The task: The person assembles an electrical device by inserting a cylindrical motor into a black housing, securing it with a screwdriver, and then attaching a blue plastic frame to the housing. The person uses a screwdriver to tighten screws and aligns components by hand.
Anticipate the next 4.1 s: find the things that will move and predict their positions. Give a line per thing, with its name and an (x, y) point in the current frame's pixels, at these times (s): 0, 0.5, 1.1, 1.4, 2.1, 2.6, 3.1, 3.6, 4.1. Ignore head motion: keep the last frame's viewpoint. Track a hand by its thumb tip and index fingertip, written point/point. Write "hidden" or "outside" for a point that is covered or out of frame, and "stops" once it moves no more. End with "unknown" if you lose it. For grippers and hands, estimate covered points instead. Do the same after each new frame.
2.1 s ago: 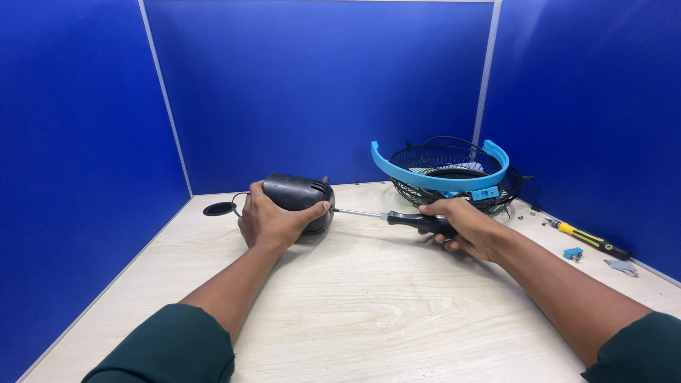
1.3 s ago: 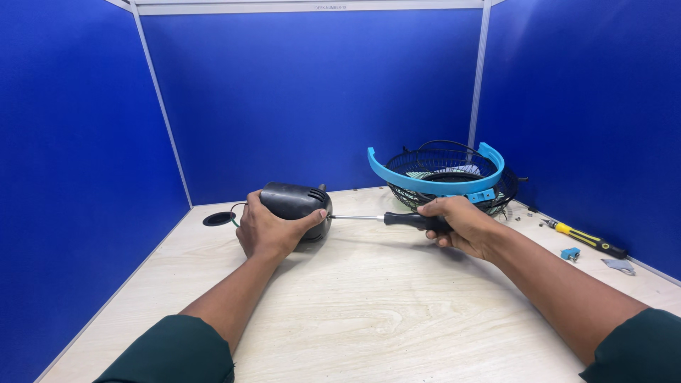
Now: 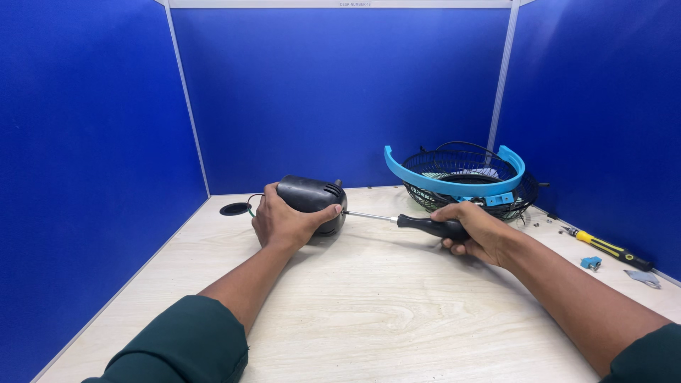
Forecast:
left hand: (339, 213)/(282, 188) (339, 213)/(282, 188) (338, 212)/(281, 189) (339, 213)/(281, 189) (338, 214)/(280, 193) (338, 213)/(280, 192) (339, 212)/(281, 191) (341, 215)/(283, 185) (359, 227)/(297, 182)
right hand: (436, 213)/(433, 227) (438, 204)/(435, 223) (434, 208)/(433, 220) (432, 215)/(433, 227) (428, 213)/(428, 223) (429, 220)/(428, 221) (424, 221)/(427, 235) (436, 222)/(432, 225) (424, 237)/(428, 221)

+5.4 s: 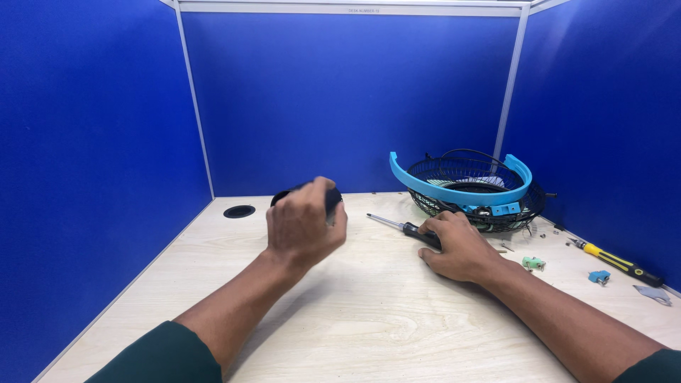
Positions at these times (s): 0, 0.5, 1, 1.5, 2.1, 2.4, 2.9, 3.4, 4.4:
black motor housing with motor: (314, 204) (308, 207) (342, 212) (377, 225) (386, 232) (391, 235) (395, 234) (441, 237) (588, 241)
left hand: (341, 205)/(332, 186) (326, 234)/(282, 184) (363, 247)/(318, 192) (368, 211)/(346, 207) (376, 245)/(351, 212) (381, 247)/(353, 217) (372, 224)/(356, 222) (400, 242)/(392, 224) (420, 246)/(417, 230)
right hand: (422, 255)/(423, 234) (420, 254)/(419, 234) (392, 239)/(398, 224) (395, 229)/(403, 214) (415, 231)/(412, 218) (426, 214)/(416, 223) (423, 202)/(414, 228) (429, 204)/(442, 224) (567, 211)/(613, 223)

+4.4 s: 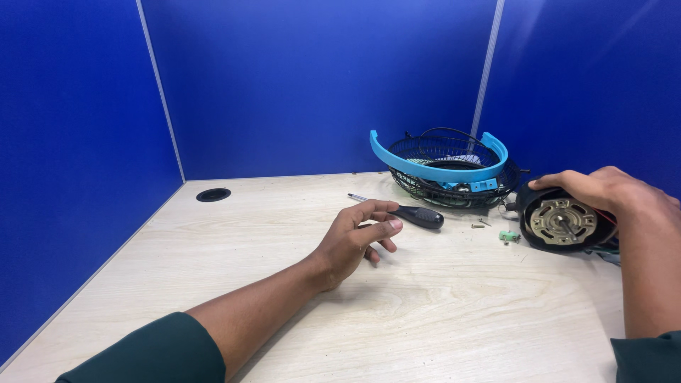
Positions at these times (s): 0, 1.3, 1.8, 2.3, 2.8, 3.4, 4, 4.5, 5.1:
curved blue plastic frame: (443, 176) (397, 173) (350, 217) (298, 197) (253, 189) (233, 197) (234, 196) (212, 197) (214, 195)
left hand: (399, 225)/(396, 210) (321, 202)/(307, 162) (349, 228)/(347, 217) (286, 206)/(289, 206) (232, 214)/(235, 212) (237, 214)/(220, 215) (238, 209)/(230, 214) (257, 217)/(238, 219) (310, 220)/(303, 227)
right hand: (542, 189)/(584, 200) (415, 172)/(407, 168) (383, 210)/(360, 206) (385, 211)/(367, 191) (395, 211)/(389, 195) (457, 182)/(453, 173) (479, 187)/(474, 174) (452, 184)/(466, 181) (452, 191)/(465, 180)

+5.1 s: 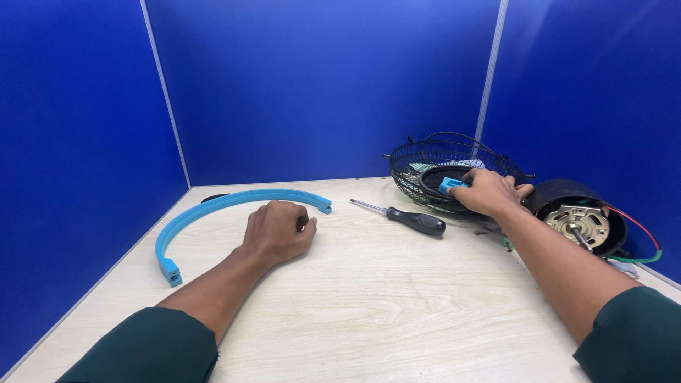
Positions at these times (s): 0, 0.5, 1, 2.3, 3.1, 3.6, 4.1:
blue plastic clamp half with holes: hidden hidden hidden hidden (438, 179) (388, 218) (389, 222)
blue plastic clamp half, hollow: (451, 185) (445, 179) (442, 183) (427, 187) stops
right hand: (450, 196)/(464, 185) (458, 186)/(454, 181) (448, 193)/(456, 184) (461, 199)/(461, 192) (433, 178)/(431, 182) (398, 221)/(390, 227) (400, 230)/(380, 216)

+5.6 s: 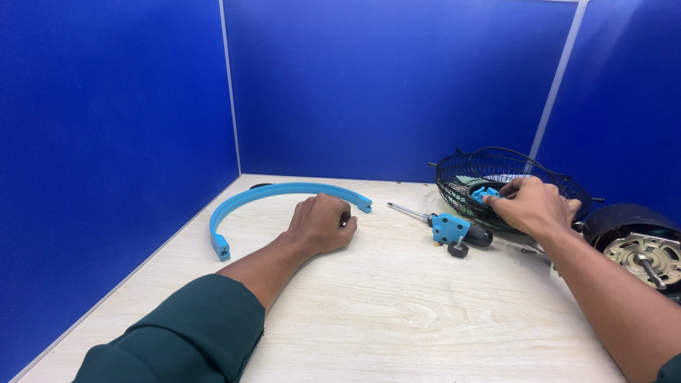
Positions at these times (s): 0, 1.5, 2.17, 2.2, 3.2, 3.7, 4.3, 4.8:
blue plastic clamp half with holes: (449, 229) (449, 229) (449, 229) (430, 234) (413, 216) (394, 226) (399, 222) (395, 230)
blue plastic clamp half, hollow: (485, 196) (391, 219) (386, 236) (386, 236) (388, 241) (394, 249) stops
left hand: (349, 222)/(343, 228) (349, 222)/(349, 214) (378, 250)/(375, 223) (378, 249)/(375, 227) (379, 255)/(382, 218) (381, 260)/(383, 218) (380, 261)/(383, 211) (376, 258)/(383, 212)
right hand: (489, 205)/(502, 200) (406, 230)/(404, 213) (404, 234)/(401, 217) (405, 232)/(403, 216) (419, 208)/(417, 202) (398, 223)/(393, 205) (403, 230)/(408, 218) (396, 238)/(403, 228)

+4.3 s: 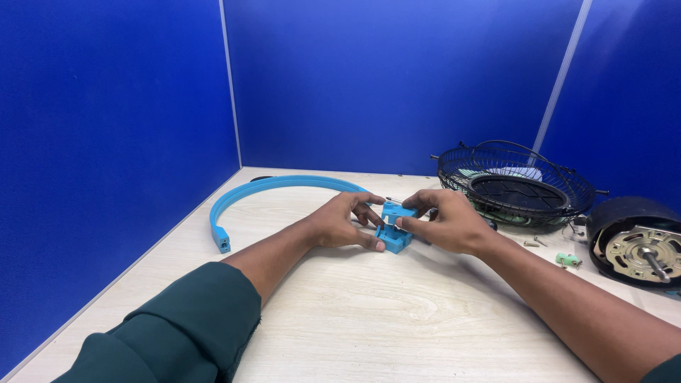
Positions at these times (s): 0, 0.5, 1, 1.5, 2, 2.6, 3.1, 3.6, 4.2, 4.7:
curved blue plastic frame: (266, 183) (266, 183) (266, 183) (265, 184) (307, 203) (316, 202) (328, 199) (329, 201) (330, 199) (333, 196)
blue plastic clamp half with holes: (399, 213) (394, 221) (393, 222) (397, 216) (408, 201) (400, 218) (402, 207) (401, 205) (396, 212) (398, 218)
blue plastic clamp half, hollow: (395, 239) (391, 240) (386, 241) (389, 234) (398, 214) (394, 237) (400, 241) stops
left hand: (380, 253)/(383, 204) (376, 250)/(383, 204) (365, 228)/(374, 194) (275, 206)/(245, 181) (309, 210)/(290, 205) (349, 229)/(365, 196) (368, 221)/(374, 211) (369, 218)/(373, 210) (388, 241)/(369, 211) (387, 249)/(370, 210)
right hand: (404, 222)/(409, 210) (396, 230)/(404, 220) (398, 241)/(402, 218) (398, 232)/(404, 216) (414, 216)/(414, 198) (408, 236)/(406, 211) (407, 228)/(412, 206) (405, 224)/(408, 203) (401, 232)/(407, 211) (398, 238)/(404, 216)

